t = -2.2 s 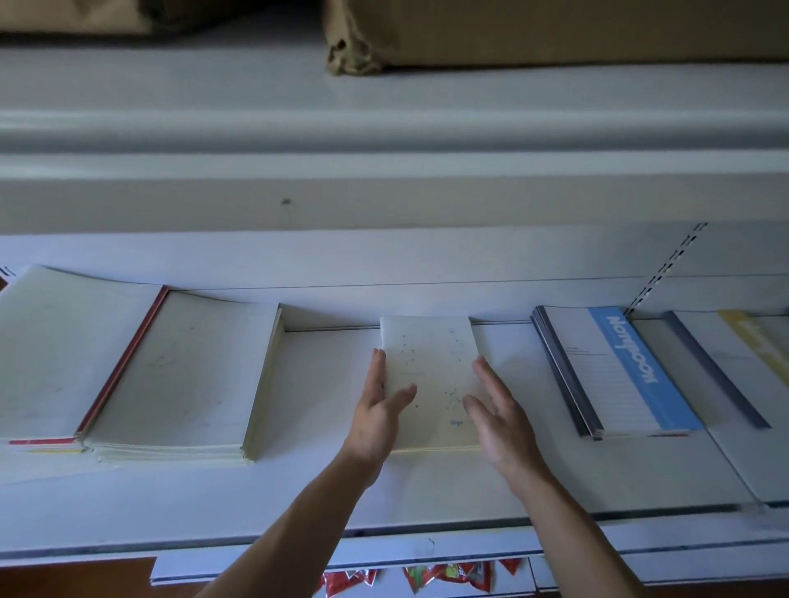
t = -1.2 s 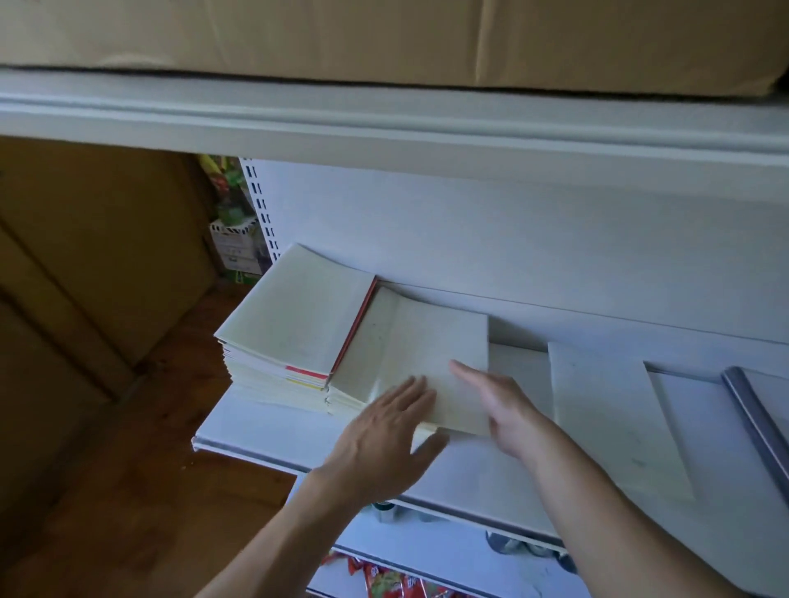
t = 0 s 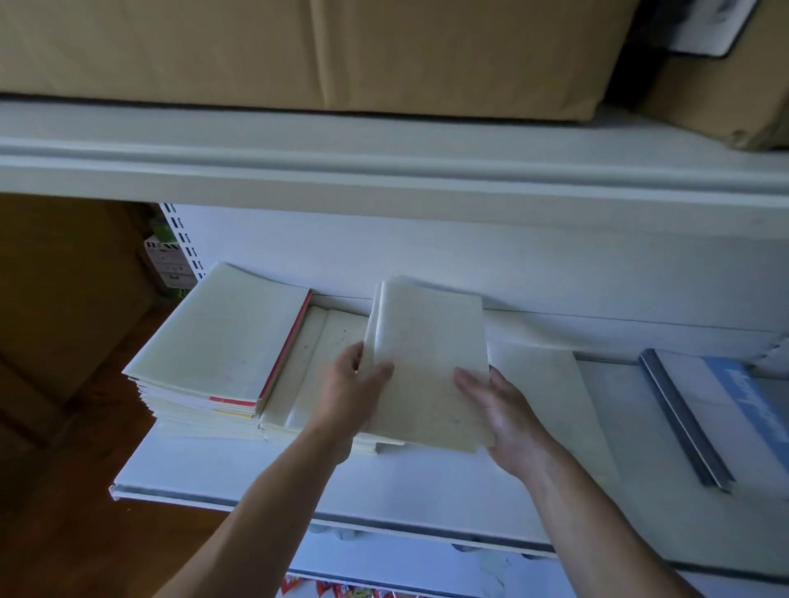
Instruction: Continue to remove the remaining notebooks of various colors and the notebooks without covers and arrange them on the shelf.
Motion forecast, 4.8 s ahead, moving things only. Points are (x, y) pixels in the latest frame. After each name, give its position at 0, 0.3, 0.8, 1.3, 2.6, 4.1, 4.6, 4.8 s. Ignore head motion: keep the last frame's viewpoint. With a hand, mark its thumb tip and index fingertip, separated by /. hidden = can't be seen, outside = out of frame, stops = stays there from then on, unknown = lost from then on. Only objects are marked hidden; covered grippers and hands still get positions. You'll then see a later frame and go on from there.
white coverless notebooks: (428, 365) (502, 377) (544, 407) (562, 406) (561, 396) (561, 396) (561, 396) hidden
blue-speckled coverless notebooks: (327, 364) (327, 364) (327, 364) (327, 364) (327, 364) (385, 381) (507, 395) (547, 406)
left hand: (386, 364)/(385, 348) (462, 381)/(463, 360) (509, 408)/(493, 386) (551, 484)/(507, 395) (543, 471)/(484, 388) (352, 403)/(317, 357) (477, 423)/(458, 381) (522, 424)/(490, 384)
right hand: (453, 371)/(449, 365) (526, 380)/(527, 372) (577, 410)/(578, 400) (591, 495)/(600, 414) (589, 464)/(611, 407) (404, 407)/(402, 398) (542, 429)/(539, 416) (582, 437)/(584, 429)

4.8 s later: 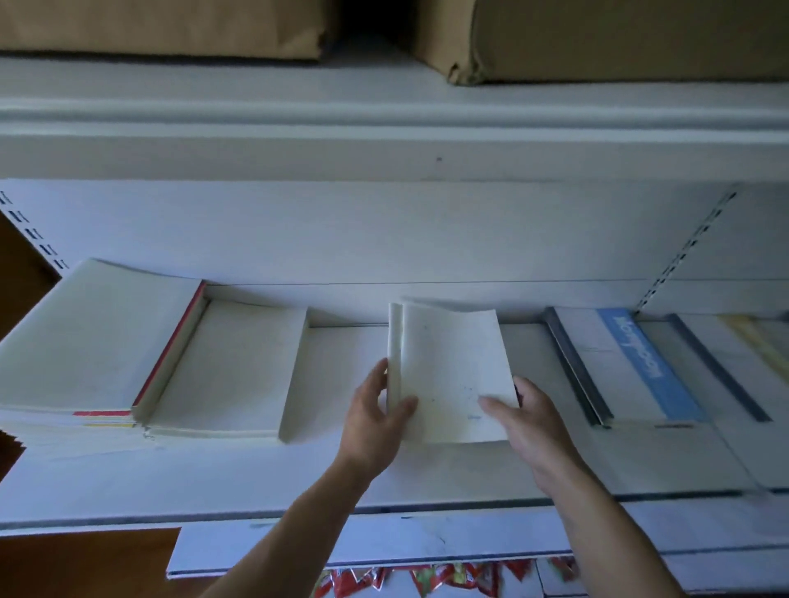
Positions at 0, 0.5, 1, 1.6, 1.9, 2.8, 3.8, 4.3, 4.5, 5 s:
white coverless notebooks: (234, 367) (234, 367) (234, 367) (234, 367) (234, 367) (234, 367) (280, 372) (285, 374) (286, 369) (427, 346)
left hand: (419, 394)/(393, 358) (432, 394)/(393, 353) (429, 379)/(398, 349) (452, 430)/(405, 351) (456, 432)/(405, 346) (309, 404)/(291, 362) (248, 436)/(226, 370) (238, 384)/(204, 352) (236, 384)/(235, 367) (385, 370)/(378, 336)
right hand: (479, 398)/(481, 390) (493, 406)/(506, 370) (488, 399)/(501, 360) (489, 437)/(504, 366) (491, 426)/(506, 364) (388, 393)/(385, 367) (300, 397)/(305, 398) (307, 401)/(306, 393) (310, 397)/(306, 386) (458, 381)/(461, 369)

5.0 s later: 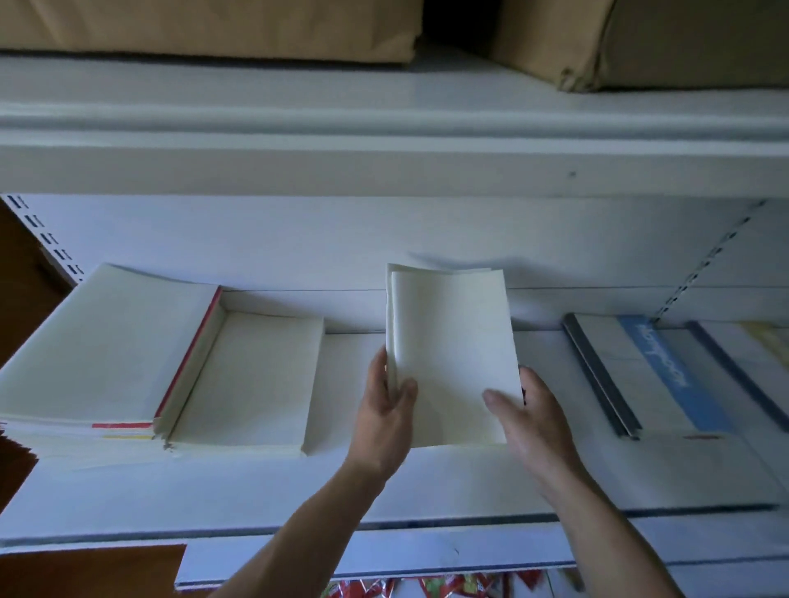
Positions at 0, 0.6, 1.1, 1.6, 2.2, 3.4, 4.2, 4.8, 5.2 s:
white coverless notebooks: (451, 355) (479, 376) (484, 372) (484, 370) (478, 373) (478, 373) hidden hidden hidden
white coverless notebooks: (253, 380) (253, 380) (253, 380) (253, 380) (253, 380) (298, 389) (478, 361) (489, 371) (488, 370)
left hand: (411, 380)/(403, 345) (454, 377)/(421, 348) (487, 443)/(432, 355) (482, 435)/(433, 357) (276, 413)/(240, 372) (261, 393)/(244, 375) (438, 379)/(440, 354) (450, 359)/(447, 337) (449, 359)/(451, 336)
right hand: (486, 391)/(487, 379) (517, 389)/(532, 356) (519, 453)/(534, 374) (518, 439)/(531, 374) (353, 397)/(352, 409) (328, 397)/(333, 393) (516, 374)/(523, 371) (520, 375)/(529, 345) (511, 373)/(523, 342)

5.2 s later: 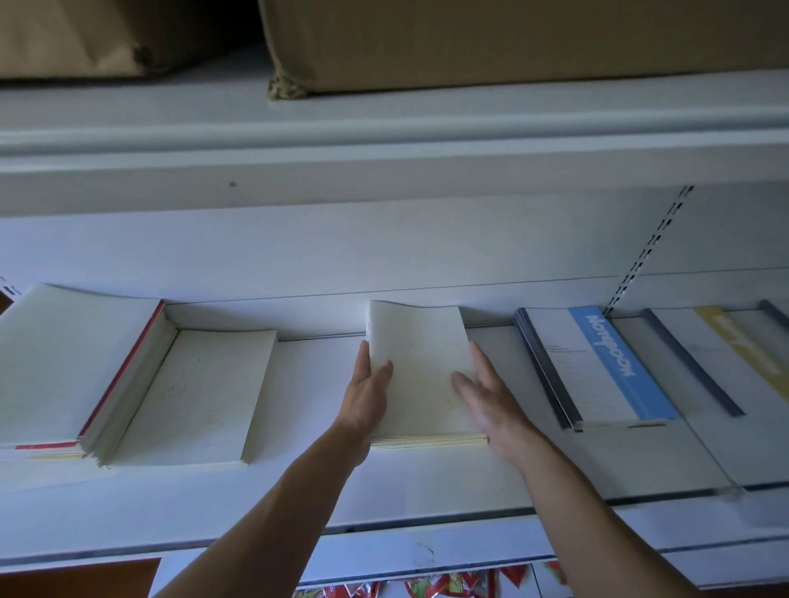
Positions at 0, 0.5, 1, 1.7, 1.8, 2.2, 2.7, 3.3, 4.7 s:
white coverless notebooks: (423, 370) (401, 373) (401, 373) (401, 373) (401, 373) (401, 373) hidden hidden hidden
white coverless notebooks: (200, 396) (200, 396) (200, 396) (227, 400) (234, 398) (225, 392) (374, 353) (427, 372) (424, 366)
white coverless notebooks: hidden hidden hidden hidden hidden hidden (202, 401) (202, 401) (227, 402)
left hand: (388, 361)/(392, 338) (311, 378)/(314, 363) (207, 426)/(182, 392) (205, 423)/(173, 390) (205, 418)/(174, 385) (195, 412)/(200, 401) (345, 371)/(342, 355) (399, 359)/(391, 332) (229, 437)/(206, 402)
right hand: (452, 372)/(468, 340) (402, 350)/(397, 334) (277, 402)/(280, 416) (280, 402)/(285, 397) (281, 402)/(285, 394) (269, 391)/(270, 380) (428, 364)/(419, 341) (459, 368)/(472, 343) (275, 405)/(282, 413)

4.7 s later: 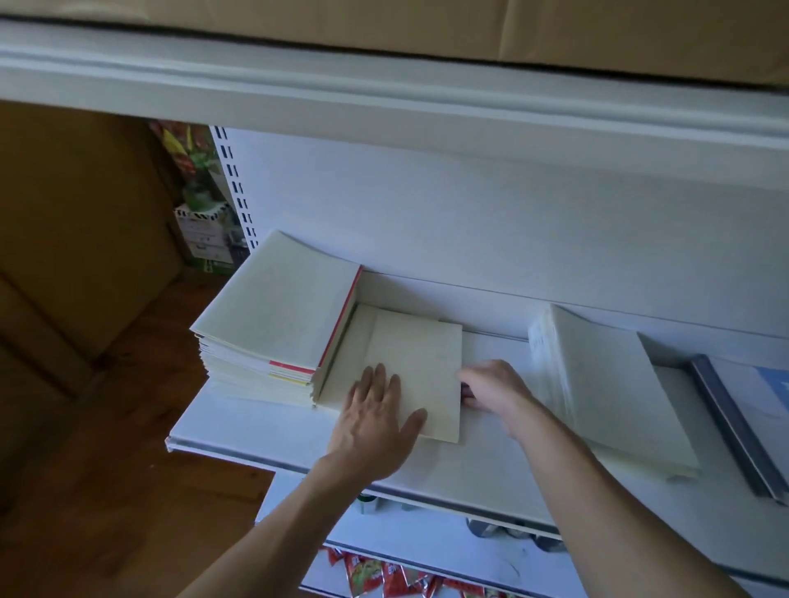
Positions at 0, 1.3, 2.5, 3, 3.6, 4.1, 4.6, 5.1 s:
white coverless notebooks: (407, 370) (432, 333) (616, 383) (624, 383) (624, 383) (624, 383) (624, 383) hidden
white coverless notebooks: hidden (409, 376) (409, 376) (409, 376) (409, 376) (412, 369) (462, 317) (663, 363)
left hand: (419, 403)/(392, 365) (392, 338)/(396, 318) (579, 365)/(569, 330) (526, 362)/(522, 348) (397, 400)/(373, 364) (394, 369)/(366, 347) (442, 328)/(429, 307) (594, 371)/(596, 346)
right hand: (458, 385)/(454, 394) (473, 342)/(464, 342) (656, 399)/(657, 374) (660, 382)/(669, 369) (451, 384)/(449, 390) (460, 390)/(459, 386) (490, 326)/(470, 332) (686, 374)/(676, 369)

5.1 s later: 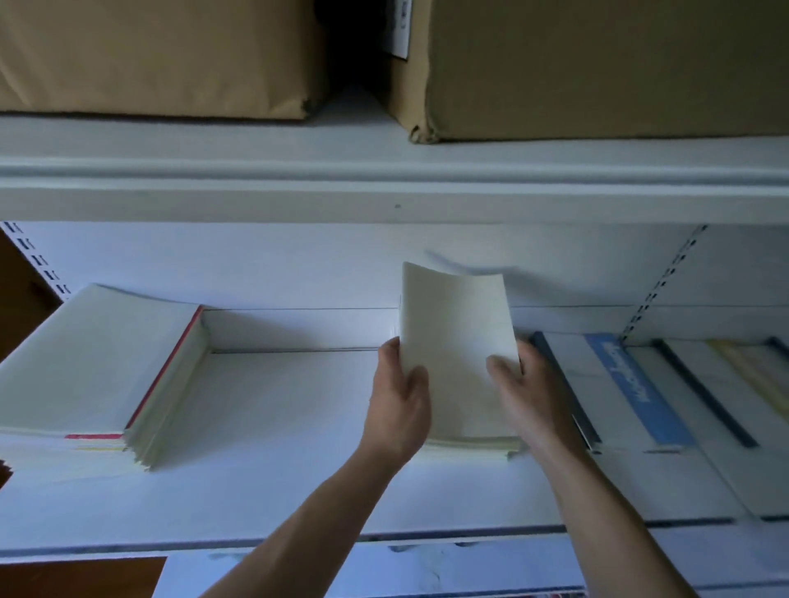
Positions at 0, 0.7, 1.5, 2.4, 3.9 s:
white coverless notebooks: (459, 354) (455, 374) (450, 374) (450, 374) hidden
white coverless notebook: (92, 360) (92, 360) (92, 360) (185, 344) (452, 372)
left hand: (412, 372)/(412, 347) (429, 388)/(431, 349) (147, 370)/(142, 344) (112, 354)/(122, 330) (422, 364)/(400, 324)
right hand: (492, 357)/(488, 354) (486, 369)/(492, 359) (224, 383)/(222, 395) (214, 366)/(206, 352) (480, 370)/(485, 357)

